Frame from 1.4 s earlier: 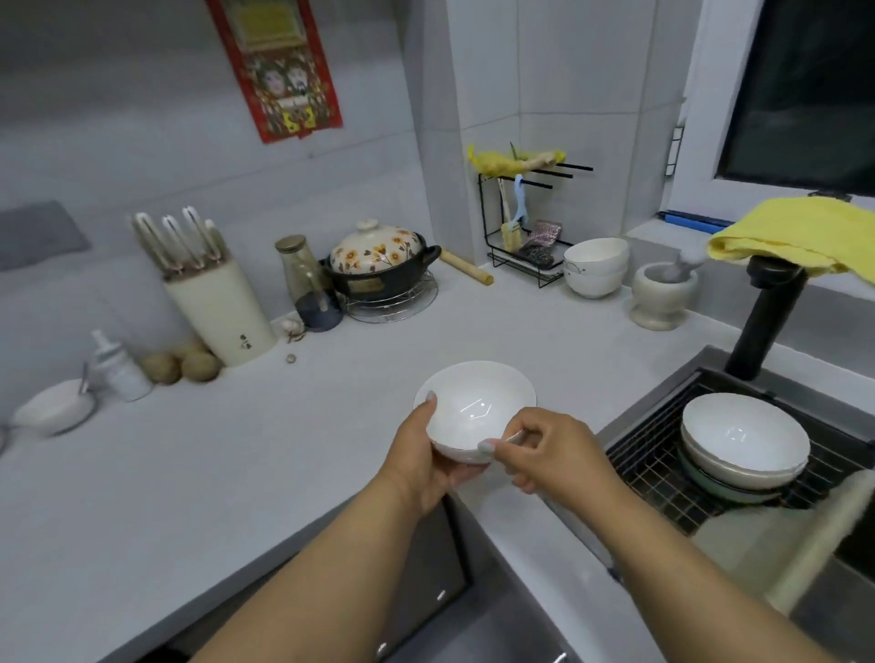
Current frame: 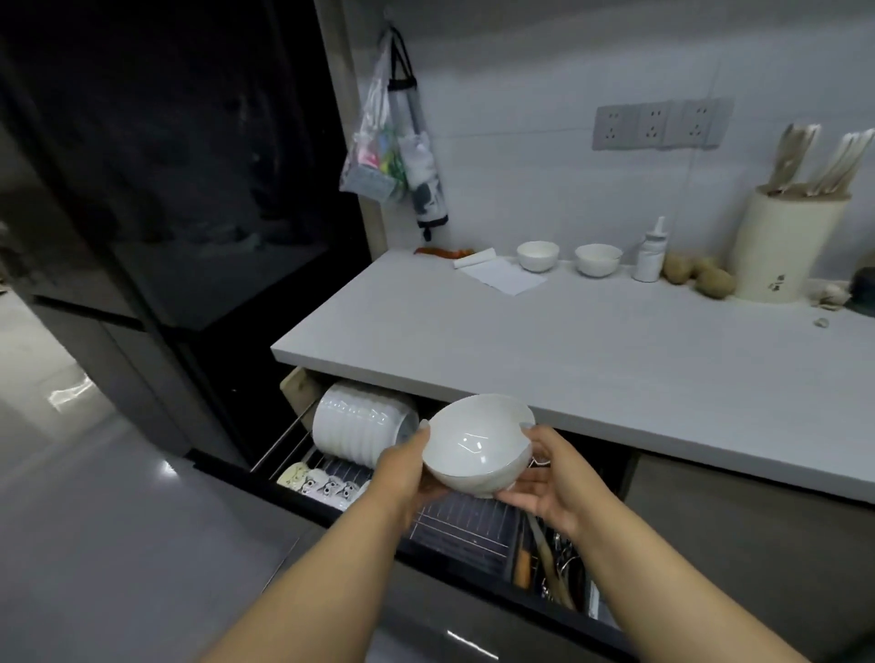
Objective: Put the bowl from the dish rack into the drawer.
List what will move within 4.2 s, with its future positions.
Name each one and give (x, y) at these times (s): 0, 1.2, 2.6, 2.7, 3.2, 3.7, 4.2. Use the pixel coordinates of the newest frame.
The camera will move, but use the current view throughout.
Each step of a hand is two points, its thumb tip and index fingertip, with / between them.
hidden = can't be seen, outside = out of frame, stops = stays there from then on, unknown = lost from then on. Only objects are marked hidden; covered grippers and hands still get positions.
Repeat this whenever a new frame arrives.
white ceramic bowl: (477, 443) (401, 504) (385, 512) (385, 512) (385, 512) (385, 512) hidden
left hand: (432, 424)/(448, 441) (343, 459)/(322, 440) (355, 473)/(338, 456) (358, 476)/(343, 458) (436, 461)/(420, 439) (602, 443)/(582, 431) outside
right hand: (515, 433)/(505, 445) (395, 481)/(423, 497) (385, 450)/(396, 468) (388, 450)/(397, 468) (469, 428)/(478, 451) (658, 430)/(662, 451) outside

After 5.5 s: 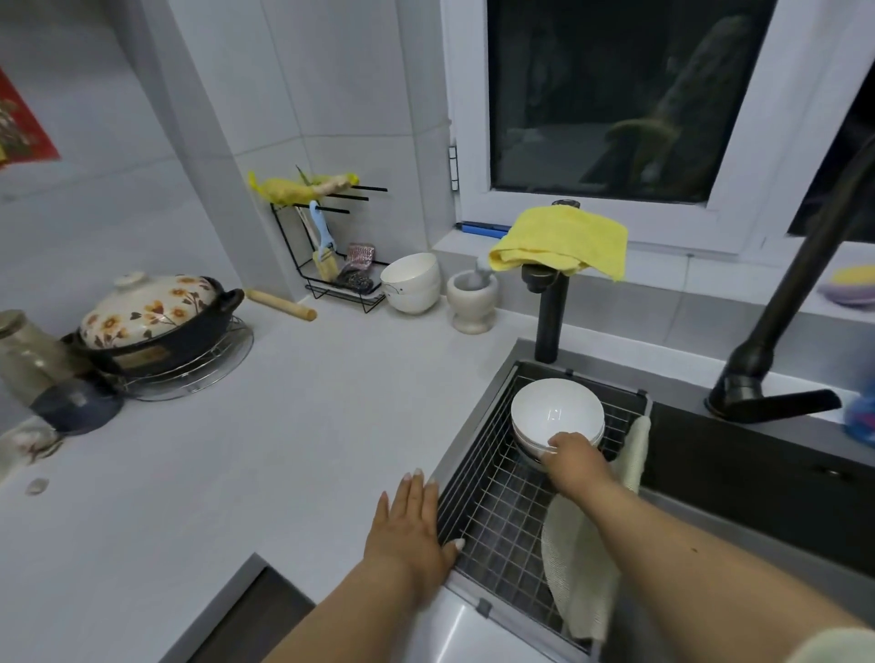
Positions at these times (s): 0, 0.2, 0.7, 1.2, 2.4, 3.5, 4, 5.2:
white ceramic bowl: (556, 413) (557, 413) (557, 414) (555, 416) (93, 652) hidden hidden hidden
left hand: (462, 534)/(433, 473) (462, 534)/(434, 475) (461, 533)/(433, 475) (461, 534)/(434, 476) outside/(65, 659) unknown
right hand: (549, 451)/(550, 447) (562, 453)/(554, 461) (558, 446)/(558, 444) (571, 435)/(564, 434) (142, 610)/(174, 551) unknown

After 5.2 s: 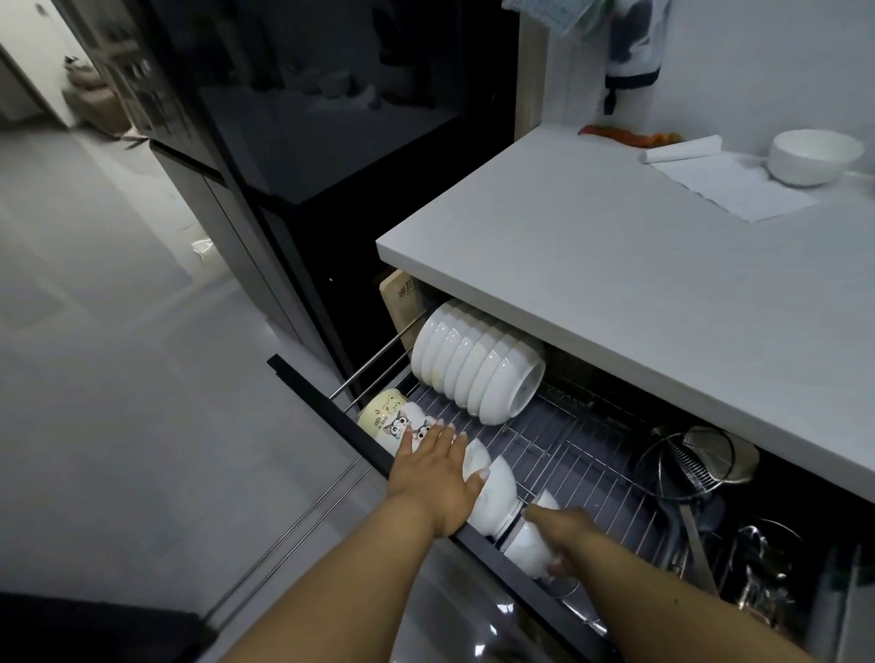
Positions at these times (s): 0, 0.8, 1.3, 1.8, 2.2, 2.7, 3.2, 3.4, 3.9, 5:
white ceramic bowl: (532, 539) (550, 538) stops
left hand: (481, 464)/(460, 426) (507, 473)/(480, 437) (616, 455)/(580, 423) outside outside unknown
right hand: (519, 515)/(548, 523) (543, 436)/(559, 467) (709, 420)/(680, 444) outside unknown

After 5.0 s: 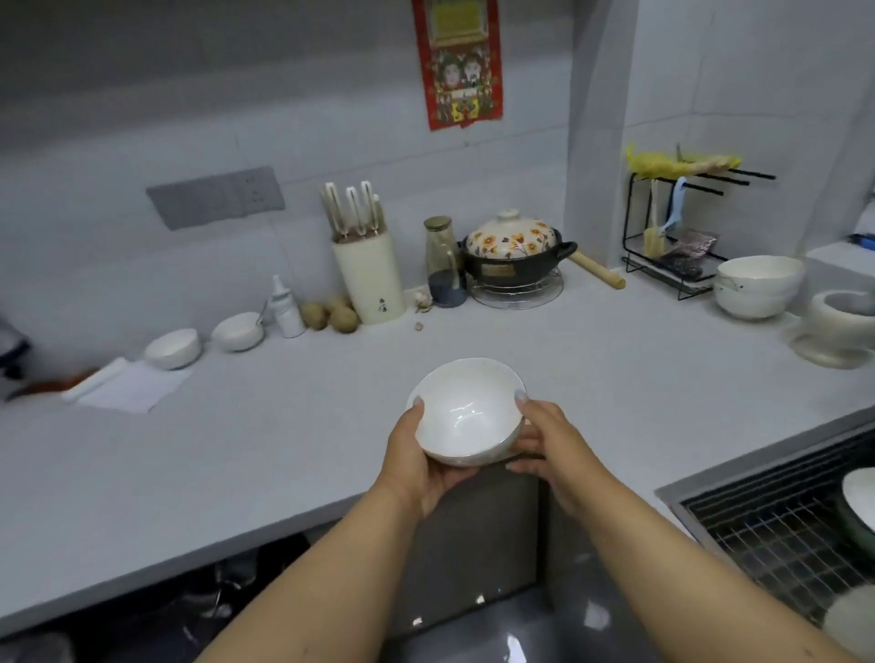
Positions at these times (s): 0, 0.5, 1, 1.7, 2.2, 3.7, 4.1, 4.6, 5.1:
white ceramic bowl: (469, 410) (198, 558) outside outside outside outside outside hidden hidden
left hand: (425, 400)/(447, 406) (121, 560)/(180, 559) outside outside outside outside (9, 654)/outside (307, 459)/(317, 467) (585, 435)/(586, 449)
right hand: (514, 394)/(508, 406) (235, 533)/(239, 536) outside outside outside outside (88, 567)/(77, 605) (348, 409)/(338, 438) (673, 408)/(657, 431)

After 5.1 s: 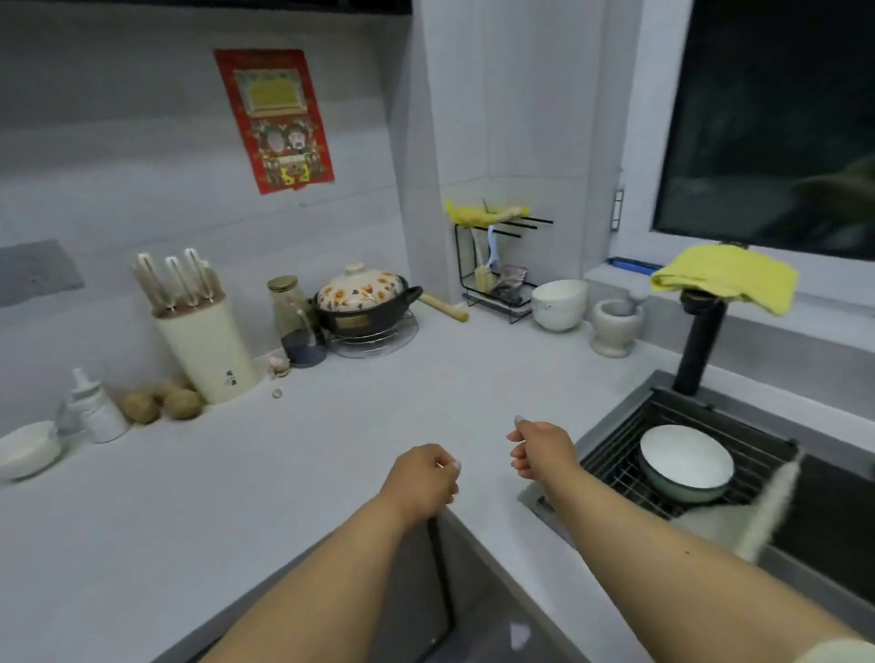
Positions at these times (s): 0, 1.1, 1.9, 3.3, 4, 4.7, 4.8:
green bowl with dark rim: (685, 462) (690, 457) (572, 393) outside outside outside outside
left hand: (454, 463)/(456, 476) (588, 449)/(584, 462) (526, 379)/(530, 389) outside outside outside outside
right hand: (519, 419)/(511, 442) (688, 493)/(692, 497) (612, 417)/(604, 410) outside outside outside outside

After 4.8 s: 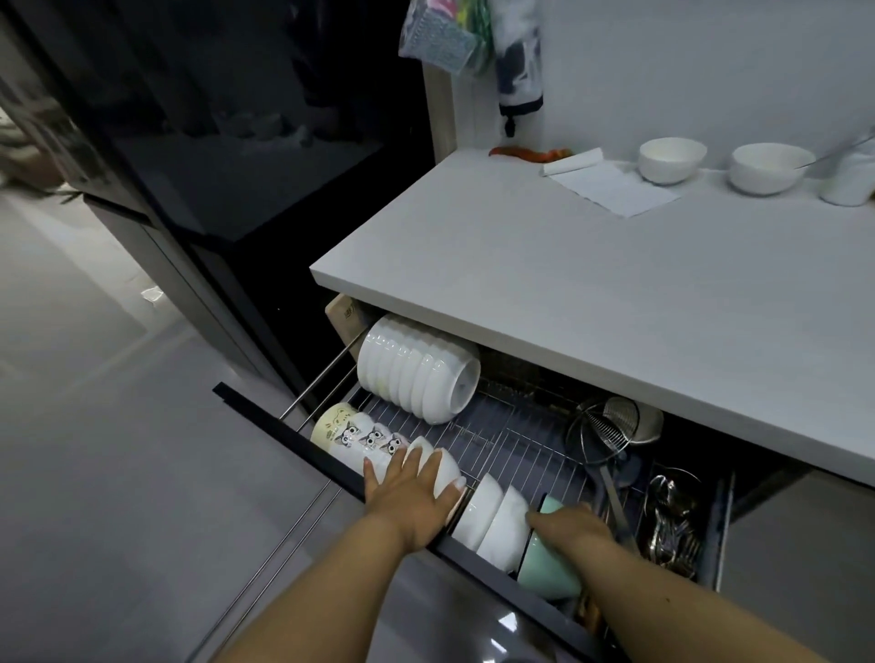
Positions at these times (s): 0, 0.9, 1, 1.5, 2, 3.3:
green bowl with dark rim: (551, 554) (523, 563) (523, 563) (523, 563) (523, 563) hidden
dark pull-out drawer with wire rack: (492, 483) (492, 483) (492, 483) (475, 484) (486, 450) (527, 389)
left hand: (459, 478)/(437, 444) (461, 510)/(436, 458) (461, 522)/(433, 466) (450, 535)/(406, 474) (481, 502)/(448, 421) (536, 384)/(539, 313)
right hand: (527, 507)/(580, 509) (498, 487)/(523, 494) (486, 505)/(512, 502) (476, 584)/(495, 545) (501, 527)/(521, 442) (585, 422)/(587, 372)

